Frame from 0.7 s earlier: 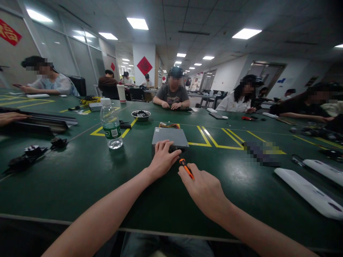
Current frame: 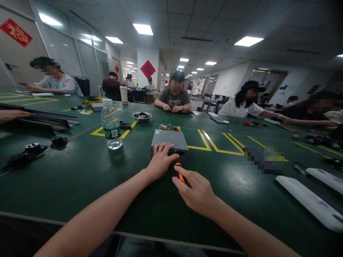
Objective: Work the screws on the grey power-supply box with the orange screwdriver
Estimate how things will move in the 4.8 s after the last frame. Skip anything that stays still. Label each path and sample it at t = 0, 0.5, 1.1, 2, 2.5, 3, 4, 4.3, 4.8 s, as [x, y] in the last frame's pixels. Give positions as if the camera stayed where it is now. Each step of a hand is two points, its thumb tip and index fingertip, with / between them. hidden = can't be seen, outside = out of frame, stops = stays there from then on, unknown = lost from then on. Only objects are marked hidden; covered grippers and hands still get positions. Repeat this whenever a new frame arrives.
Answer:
orange and black screwdriver: [179, 169] [182, 173] [186, 171] [186, 168] [186, 167] [187, 165] [185, 165] [185, 163] [182, 166]
left hand: [172, 158]/[178, 156] [173, 156]/[176, 153] [171, 155]/[176, 151] stops
right hand: [182, 184]/[174, 180] [179, 184]/[178, 178] [186, 186]/[182, 175] [189, 181]/[188, 172] [187, 177]/[186, 174] [188, 174]/[188, 171] [186, 175]/[185, 170] [187, 173]/[184, 169] [187, 178]/[180, 172]

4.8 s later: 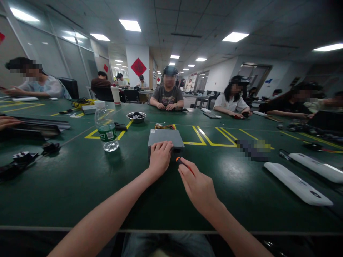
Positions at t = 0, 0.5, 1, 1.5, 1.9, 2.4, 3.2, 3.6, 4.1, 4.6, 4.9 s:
orange and black screwdriver: [180, 162] [182, 166] [181, 166] [180, 171] [181, 171] [181, 171] [183, 170] [179, 176] stops
right hand: [185, 173]/[179, 168] [184, 174]/[182, 166] [182, 174]/[180, 168] [179, 176]/[182, 176] [181, 176]/[180, 173] [183, 178]/[181, 173] [183, 174]/[184, 175] [177, 171]/[178, 175] [178, 170]/[174, 170] stops

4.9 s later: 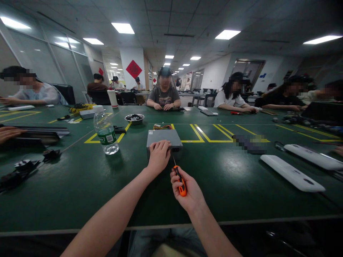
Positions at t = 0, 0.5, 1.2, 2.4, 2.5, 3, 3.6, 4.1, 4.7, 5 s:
orange and black screwdriver: [177, 173] [177, 173] [178, 172] [188, 172] [188, 172] [192, 250] [196, 174] [189, 170] [190, 171] [193, 171]
left hand: [168, 150]/[172, 147] [169, 150]/[173, 146] [169, 150]/[173, 145] [169, 150]/[172, 146] [169, 151]/[173, 147] [168, 152]/[172, 146] [168, 153]/[172, 143] [169, 153]/[173, 145] [170, 155]/[175, 145] [173, 163]/[182, 155]
right hand: [178, 169]/[175, 168] [178, 169]/[175, 169] [179, 169]/[175, 168] [187, 169]/[187, 170] [187, 171]/[188, 171] [197, 253]/[184, 253] [197, 175]/[191, 180] [189, 168]/[184, 168] [190, 169]/[185, 169] [193, 168]/[192, 168]

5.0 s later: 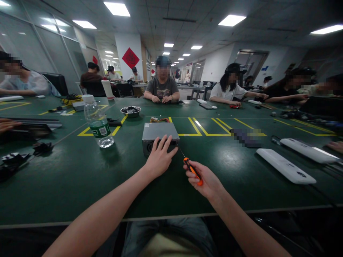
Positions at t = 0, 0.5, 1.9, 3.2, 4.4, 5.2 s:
left hand: [169, 156]/[178, 148] [169, 155]/[177, 145] [171, 156]/[177, 145] [170, 157]/[177, 146] [170, 152]/[175, 141] [162, 146]/[165, 135]
right hand: [189, 162]/[188, 162] [192, 161]/[191, 161] [189, 163]/[190, 161] [186, 164]/[189, 163] [186, 172]/[182, 164] [186, 171]/[184, 163]

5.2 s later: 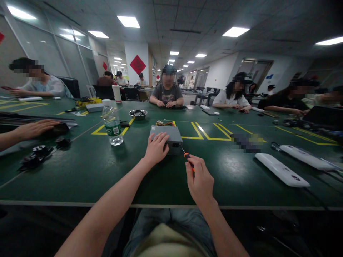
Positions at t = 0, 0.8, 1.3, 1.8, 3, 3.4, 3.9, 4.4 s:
left hand: [168, 145]/[171, 136] [168, 145]/[170, 138] [168, 146]/[171, 138] [172, 152]/[175, 138] unknown
right hand: [189, 166]/[187, 159] [190, 158]/[189, 154] [191, 161]/[190, 155] [192, 163]/[190, 156] [193, 160]/[192, 154] [198, 162]/[197, 158] [190, 163]/[187, 158] [188, 162]/[186, 156]

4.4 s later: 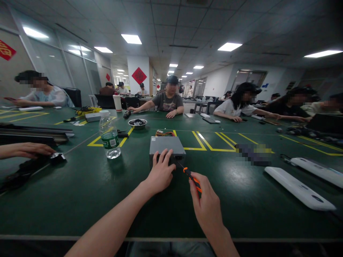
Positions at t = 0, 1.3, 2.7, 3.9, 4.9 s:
orange and black screwdriver: [188, 173] [183, 177] [182, 180] [183, 177] [184, 177]
left hand: [169, 174]/[174, 170] [168, 161]/[174, 152] [171, 159]/[174, 153] stops
right hand: [192, 182]/[190, 175] [185, 190]/[182, 181] [182, 193]/[181, 181] [186, 187]/[183, 178] [185, 189]/[183, 179]

